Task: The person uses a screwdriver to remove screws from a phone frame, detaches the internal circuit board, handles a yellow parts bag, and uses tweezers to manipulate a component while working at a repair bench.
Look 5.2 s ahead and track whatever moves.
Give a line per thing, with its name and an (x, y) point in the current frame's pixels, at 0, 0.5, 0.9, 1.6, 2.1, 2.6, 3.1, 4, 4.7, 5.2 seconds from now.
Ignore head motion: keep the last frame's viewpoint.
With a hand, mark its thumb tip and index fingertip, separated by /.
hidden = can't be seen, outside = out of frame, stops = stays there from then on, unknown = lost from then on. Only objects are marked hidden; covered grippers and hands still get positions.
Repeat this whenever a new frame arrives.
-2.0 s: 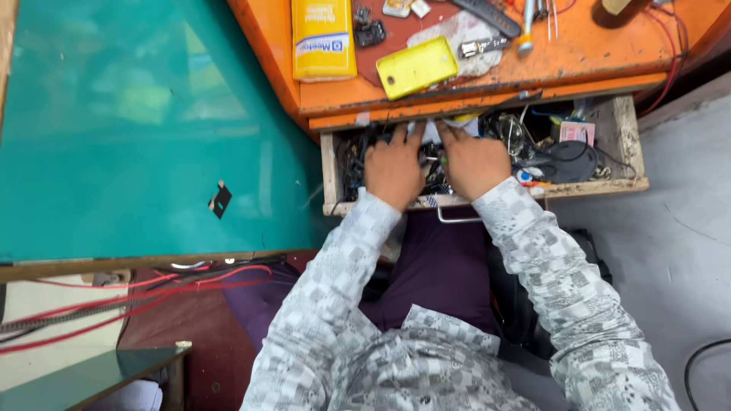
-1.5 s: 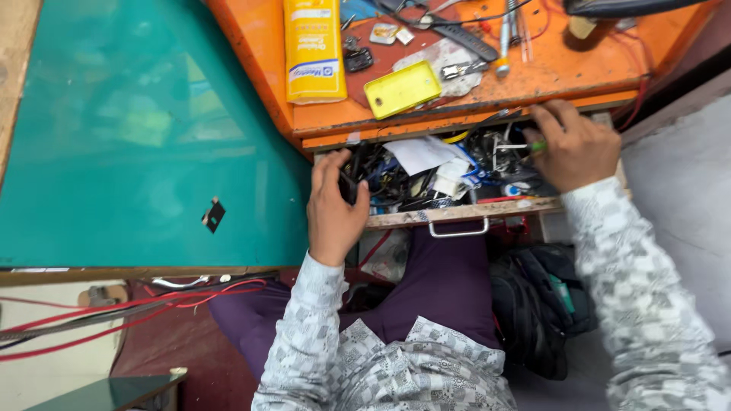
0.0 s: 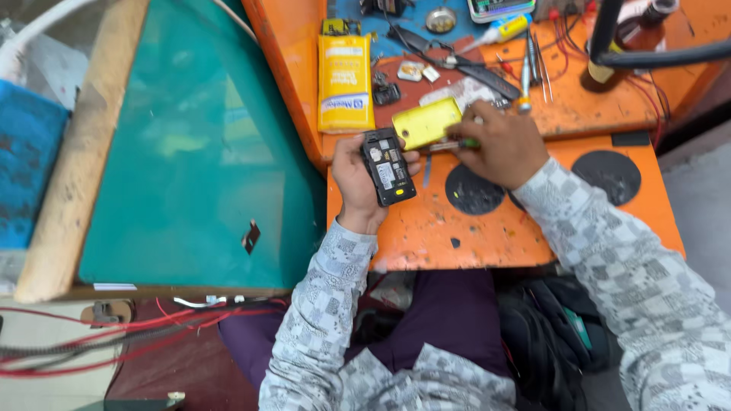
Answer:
green-handled screwdriver: (461, 144) (458, 185) (447, 111) (480, 116) (478, 118) (474, 128) (468, 122) (468, 120) (473, 117) (470, 124)
yellow phone back cover: (427, 123) (426, 161) (430, 146) stops
phone body with green circuit board: (388, 167) (381, 126) (399, 136) (415, 136) (413, 132) (412, 137) (410, 141) (407, 142) stops
left hand: (354, 137)/(392, 136) (354, 105)/(391, 97) (378, 115)/(407, 104) (409, 120)/(423, 102) (417, 125)/(419, 104) (415, 127)/(418, 109) (412, 128)/(416, 111) stops
right hand: (452, 149)/(449, 133) (448, 194)/(448, 178) (455, 121)/(437, 104) (472, 124)/(475, 103) (484, 110)/(479, 107) (487, 124)/(478, 135) (478, 121)/(466, 111) (469, 128)/(466, 123) (464, 133)/(467, 85) (469, 137)/(464, 113)

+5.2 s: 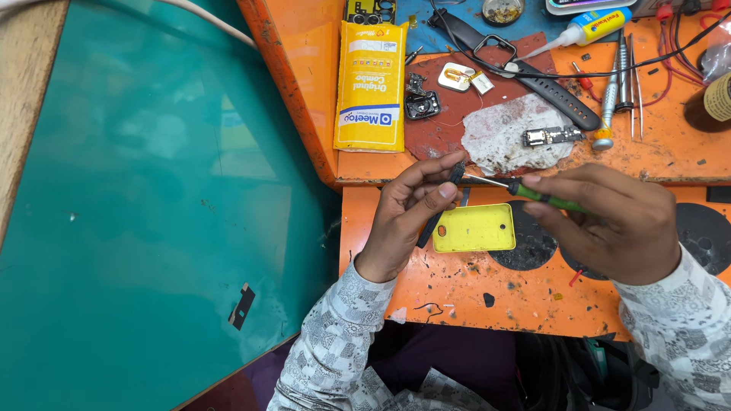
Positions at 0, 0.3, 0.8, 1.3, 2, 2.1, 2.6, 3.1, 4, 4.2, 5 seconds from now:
green-handled screwdriver: (537, 194) (542, 195) (560, 188) (568, 207) (542, 193) (541, 200) (541, 198) (531, 203) (533, 203) (542, 208) (559, 212)
phone body with green circuit board: (441, 204) (439, 205) (465, 207) (481, 235) (450, 222) (448, 223) (442, 225) (439, 223) (442, 225) (442, 226) (455, 254)
left hand: (450, 190)/(460, 159) (448, 190)/(455, 157) (490, 222)/(483, 169) (501, 232)/(493, 190) (462, 197)/(474, 181) (460, 196)/(473, 177) (453, 196)/(470, 180) (449, 192)/(468, 178) (453, 194)/(470, 181) (452, 195)/(470, 182) (476, 237)/(482, 229)
right hand: (531, 209)/(531, 181) (544, 203)/(539, 179) (513, 211)/(530, 180) (516, 206)/(564, 185) (538, 206)/(538, 184) (544, 201)/(539, 187) (537, 200)/(539, 181) (529, 217)/(534, 194) (537, 218)/(533, 193) (549, 223)/(539, 201) (554, 231)/(548, 207)

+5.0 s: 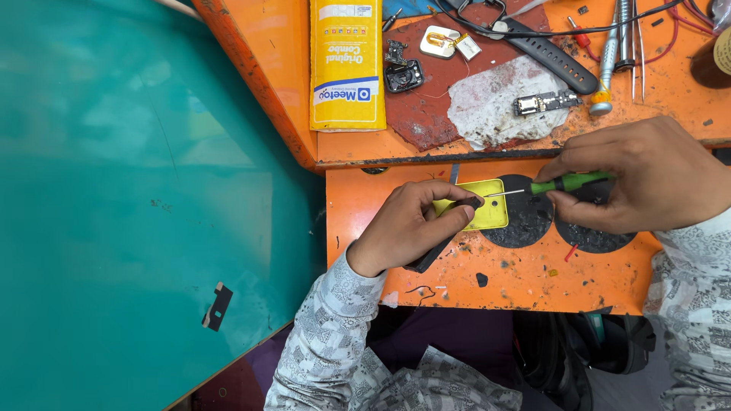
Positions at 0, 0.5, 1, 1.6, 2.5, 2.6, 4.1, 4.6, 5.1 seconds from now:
green-handled screwdriver: (555, 184) (490, 202) (482, 214) (473, 211) (487, 209) (490, 209) (539, 196) (547, 185) (462, 227)
phone body with green circuit board: (445, 234) (418, 188) (398, 181) (410, 187) (403, 183) (407, 184) (449, 228) (440, 222) (402, 184)
left hand: (467, 215)/(473, 206) (401, 150)/(446, 129) (369, 154)/(403, 102) (396, 176)/(419, 136) (389, 166)/(412, 126) (389, 165)/(415, 128) (460, 207)/(483, 198) (446, 193)/(475, 190) (384, 161)/(405, 125)
right hand: (550, 204)/(543, 178) (510, 219)/(513, 200) (499, 229)/(500, 209) (489, 235)/(481, 206) (494, 227)/(476, 175) (491, 230)/(481, 175) (516, 216)/(524, 189) (539, 200)/(549, 181) (484, 243)/(484, 227)

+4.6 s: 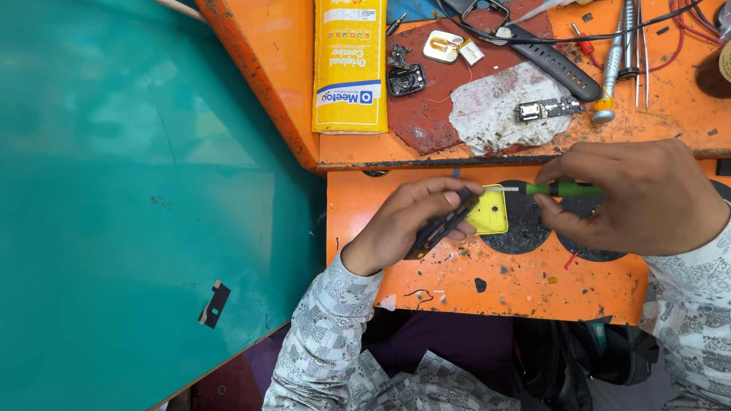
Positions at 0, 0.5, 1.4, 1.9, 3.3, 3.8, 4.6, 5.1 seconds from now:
green-handled screwdriver: (551, 190) (463, 229) (461, 234) (497, 226) (530, 196) (574, 155) (681, 91) (667, 66)
phone body with green circuit board: (442, 224) (404, 185) (403, 184) (405, 184) (404, 187) (423, 198) (428, 184) (438, 184)
left hand: (448, 195)/(478, 193) (387, 162)/(409, 126) (393, 171)/(404, 133) (396, 168)/(407, 132) (398, 169)/(399, 128) (413, 167)/(437, 138) (414, 162)/(415, 123) (427, 162)/(427, 126)
right hand: (542, 204)/(553, 185) (485, 246)/(485, 229) (486, 255)/(477, 231) (492, 243)/(496, 159) (528, 221)/(515, 193) (549, 162)/(562, 139) (686, 117)/(701, 102) (489, 217)/(493, 190)

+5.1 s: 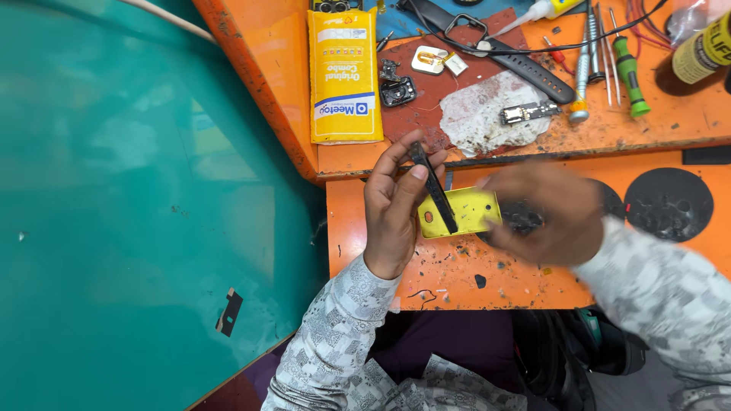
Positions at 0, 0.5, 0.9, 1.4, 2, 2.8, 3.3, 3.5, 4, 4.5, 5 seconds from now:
phone body with green circuit board: (434, 188) (443, 189) (445, 192) (448, 195) (459, 188) (442, 190) (444, 191) (447, 192) (460, 183) (463, 186) (458, 193)
left hand: (423, 168)/(420, 134) (435, 175)/(421, 140) (439, 178)/(425, 143) (447, 184)/(428, 144) (472, 206)/(443, 149) (431, 178)/(414, 140) (436, 181)/(416, 141) (443, 185)/(421, 144) (477, 223)/(425, 131) (474, 233)/(432, 135) (479, 240)/(437, 147)
right hand: (485, 216)/(487, 190) (477, 236)/(468, 201) (479, 240)/(468, 201) (476, 240)/(479, 213) (482, 235)/(500, 228) (477, 235)/(490, 222) (479, 238)/(490, 225) (478, 239)/(495, 231) (484, 229)/(502, 219) (471, 232)/(477, 197) (462, 246)/(476, 203)

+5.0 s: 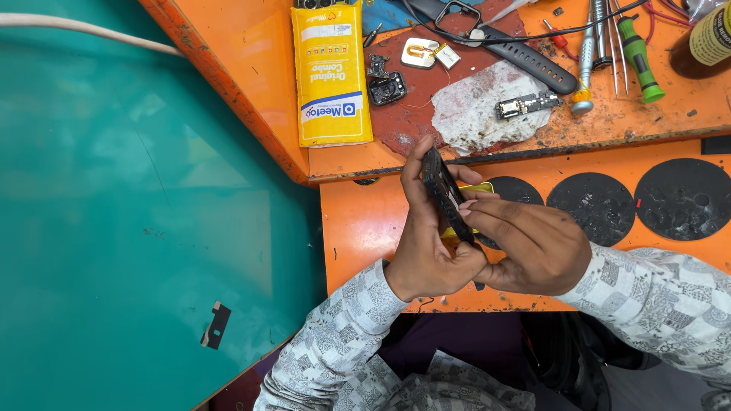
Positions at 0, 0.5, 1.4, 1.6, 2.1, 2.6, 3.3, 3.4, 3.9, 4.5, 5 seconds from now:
phone body with green circuit board: (447, 195) (447, 196) (431, 189) (435, 192) (439, 208) (446, 211) (448, 214) (449, 214) (390, 187) (395, 193) (401, 192)
black plastic phone frame: hidden hidden (437, 185) (439, 188) (466, 194) (536, 197) (584, 182) (581, 181) (492, 124) (509, 80) (477, 91)
left hand: (471, 243)/(422, 148) (468, 239)/(423, 144) (442, 227)/(411, 137) (451, 228)/(421, 137) (440, 241)/(442, 140) (428, 252)/(466, 148) (422, 264)/(466, 157) (423, 263)/(467, 155) (391, 214)/(385, 136) (376, 201)/(394, 139) (379, 194)/(404, 141)
right hand: (453, 249)/(464, 206) (461, 237)/(468, 203) (474, 233)/(470, 197) (474, 237)/(466, 207) (500, 233)/(502, 203) (594, 207)/(607, 178) (620, 197)/(626, 173) (619, 194)/(622, 169) (537, 145)/(546, 127) (530, 116)/(541, 109) (505, 135)/(503, 127)

